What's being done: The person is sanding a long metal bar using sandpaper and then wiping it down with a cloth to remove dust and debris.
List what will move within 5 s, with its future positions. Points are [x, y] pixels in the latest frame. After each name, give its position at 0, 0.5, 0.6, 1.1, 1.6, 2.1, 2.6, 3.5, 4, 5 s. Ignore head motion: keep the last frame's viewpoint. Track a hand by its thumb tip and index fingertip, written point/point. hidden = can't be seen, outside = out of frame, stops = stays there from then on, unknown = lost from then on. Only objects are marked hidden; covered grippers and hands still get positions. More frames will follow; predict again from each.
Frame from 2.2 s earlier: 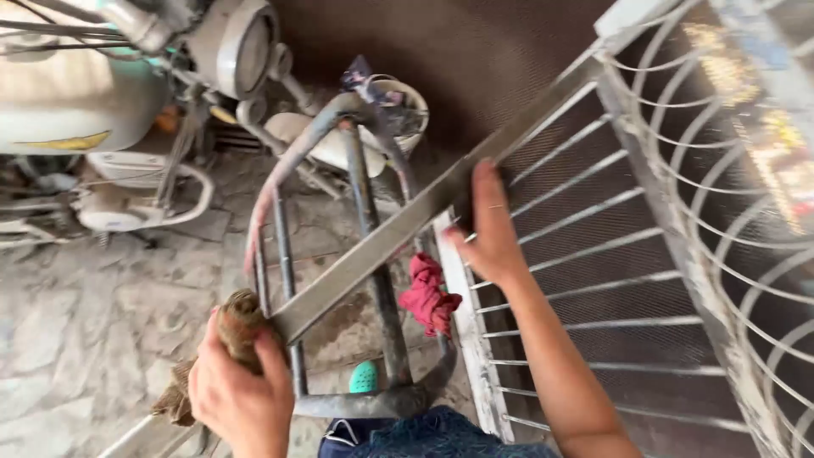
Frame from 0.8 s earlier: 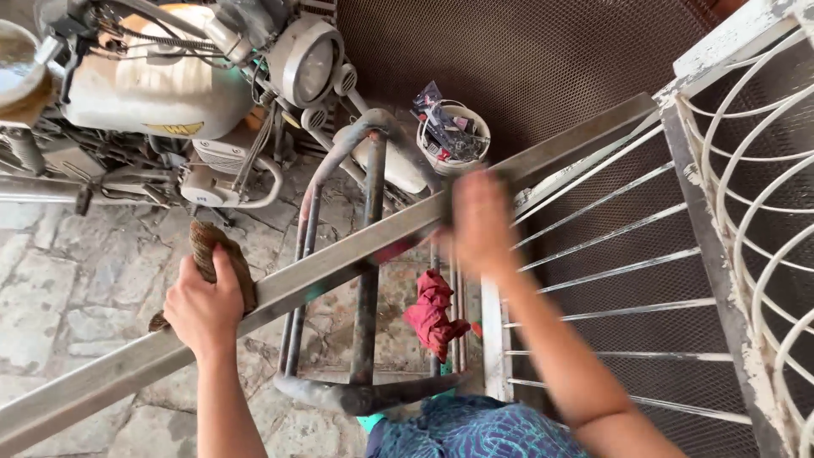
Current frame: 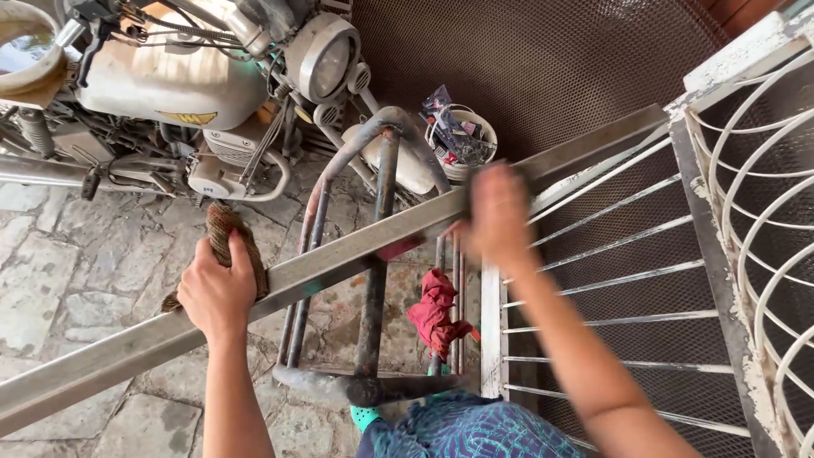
dark sandpaper sheet: [496, 193] [538, 171] [503, 178] [446, 209] [402, 233] [346, 261] [337, 265] [497, 183] [520, 185] [505, 189]
brown cloth: [234, 247] [235, 245] [234, 244] [235, 242] [237, 242] [238, 237] [238, 236] [245, 233] [230, 244] [228, 242]
long metal bar: [346, 254] [347, 253] [344, 254] [341, 257] [332, 262] [317, 267] [290, 280] [341, 252] [364, 244] [359, 243]
left hand: [235, 239]/[224, 254] [236, 234]/[222, 245] [236, 234]/[225, 250] [239, 236]/[224, 255] [242, 235]/[226, 255] [245, 237]/[229, 249] [245, 241]/[232, 246] [254, 238]/[236, 244] [228, 238]/[221, 263] [227, 234]/[219, 260]
right hand: [447, 222]/[474, 166] [486, 183]/[527, 148] [452, 194]/[492, 152] [395, 239]/[441, 183] [361, 294]/[376, 217] [300, 342]/[314, 251] [302, 348]/[315, 253] [443, 204]/[479, 153] [497, 214]/[499, 189] [479, 241]/[472, 175]

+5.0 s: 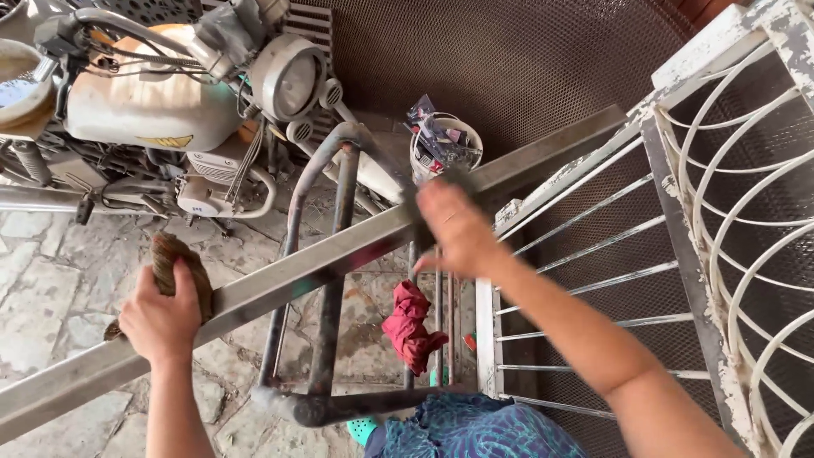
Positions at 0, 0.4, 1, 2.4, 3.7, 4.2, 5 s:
dark sandpaper sheet: [444, 206] [441, 217] [509, 172] [454, 192] [447, 212] [422, 220] [399, 236]
left hand: [177, 262]/[172, 288] [183, 261]/[176, 289] [195, 265]/[181, 278] [183, 267]/[178, 289] stops
right hand: [415, 261]/[415, 193] [414, 278]/[422, 201] [468, 205]/[490, 155] [396, 230]/[427, 195] [390, 258]/[422, 203] [371, 269]/[414, 203] [345, 285]/[381, 213]

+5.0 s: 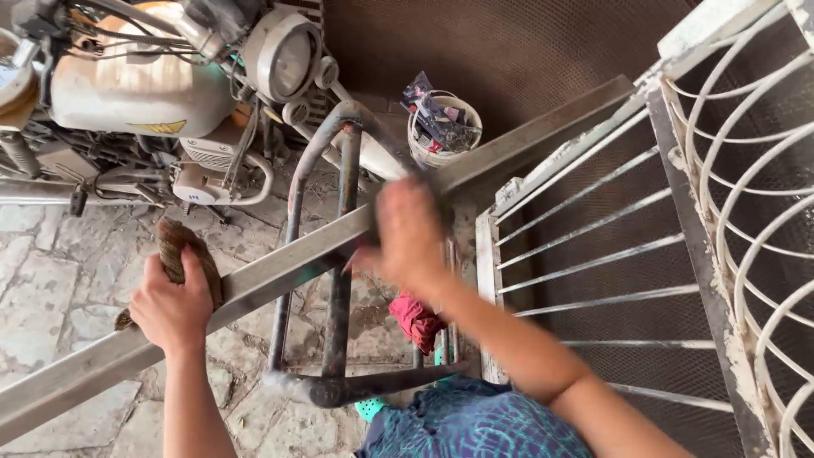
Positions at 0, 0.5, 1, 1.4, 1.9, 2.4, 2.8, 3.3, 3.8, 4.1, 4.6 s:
dark sandpaper sheet: [407, 210] [370, 235] [370, 224] [427, 193] [456, 171] [553, 126] [574, 121] [591, 110] [518, 151] [587, 117] [518, 143]
right hand: [354, 262]/[388, 187] [325, 309]/[349, 220] [328, 301]/[340, 218] [392, 237]/[413, 171] [415, 218]/[429, 169] [509, 149]/[535, 110] [528, 143]/[557, 98] [544, 128]/[581, 86] [481, 170]/[494, 134] [540, 129]/[576, 95] [463, 158]/[492, 133]

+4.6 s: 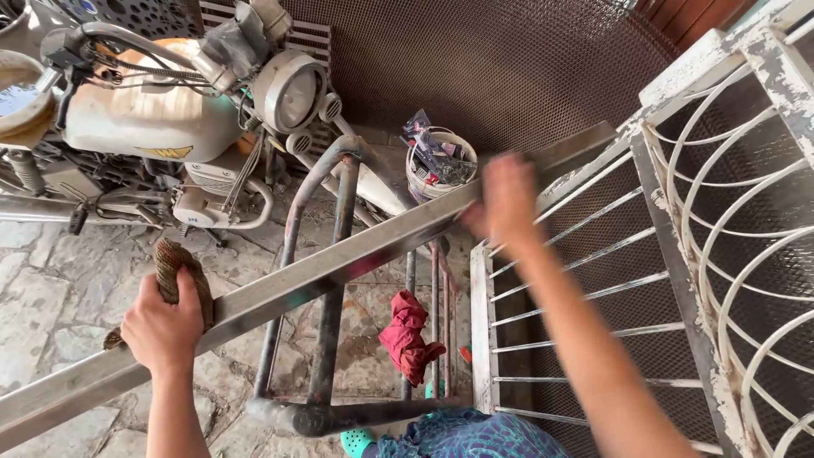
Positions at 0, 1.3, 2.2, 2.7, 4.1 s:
dark sandpaper sheet: [507, 181] [533, 160] [533, 185] [555, 161] [593, 136]
left hand: [181, 270]/[173, 294] [179, 273]/[171, 295] [175, 275]/[162, 300] [170, 272]/[160, 304] [175, 270]/[162, 297]
right hand: [455, 193]/[483, 171] [497, 185]/[513, 174] [495, 226]/[514, 169] [533, 177]/[532, 162] [555, 146]/[594, 117]

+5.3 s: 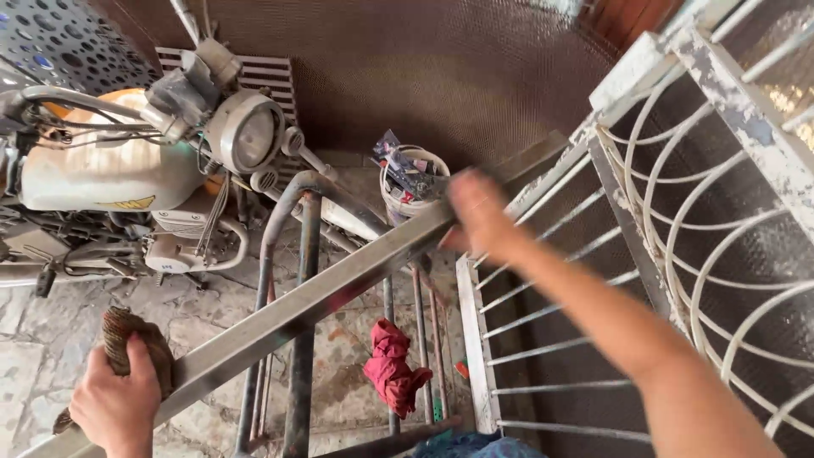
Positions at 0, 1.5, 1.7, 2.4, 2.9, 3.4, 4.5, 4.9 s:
dark sandpaper sheet: [473, 195] [461, 200] [540, 155] [384, 260] [461, 197] [479, 191] [450, 215] [390, 245]
right hand: [433, 244]/[445, 186] [438, 201]/[433, 197] [492, 168]/[535, 131] [356, 332]/[354, 264] [440, 210]/[438, 202] [439, 210]/[470, 166] [426, 256]/[424, 214] [353, 299]/[363, 244]

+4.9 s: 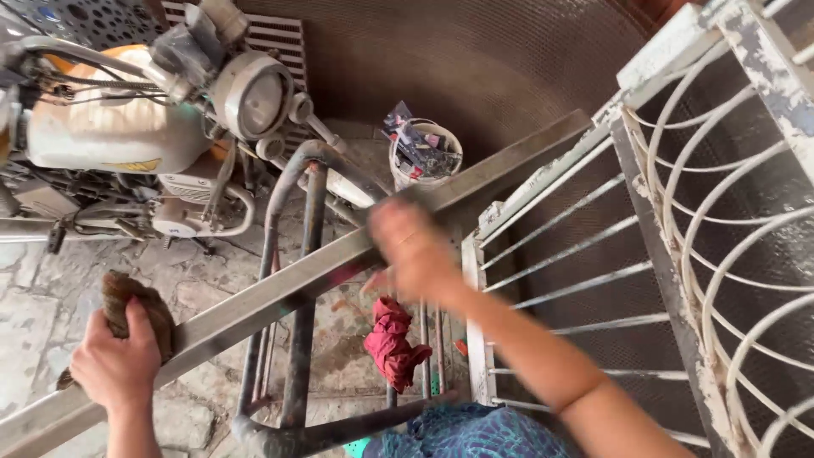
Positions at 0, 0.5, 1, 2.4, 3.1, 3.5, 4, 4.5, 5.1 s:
dark sandpaper sheet: [398, 223] [475, 187] [548, 151] [557, 139] [542, 138] [397, 224] [403, 222] [384, 245] [441, 212]
left hand: [130, 301]/[125, 328] [132, 302]/[127, 325] [132, 299]/[128, 324] [136, 302]/[125, 328] [138, 303]/[134, 328] [148, 302]/[135, 319] stops
right hand: [357, 276]/[370, 220] [430, 213]/[455, 170] [506, 155]/[540, 130] [521, 162]/[539, 150] [493, 151]/[525, 121] [358, 281]/[368, 212] [360, 283]/[382, 208] [344, 318]/[365, 235] [387, 246]/[424, 190]

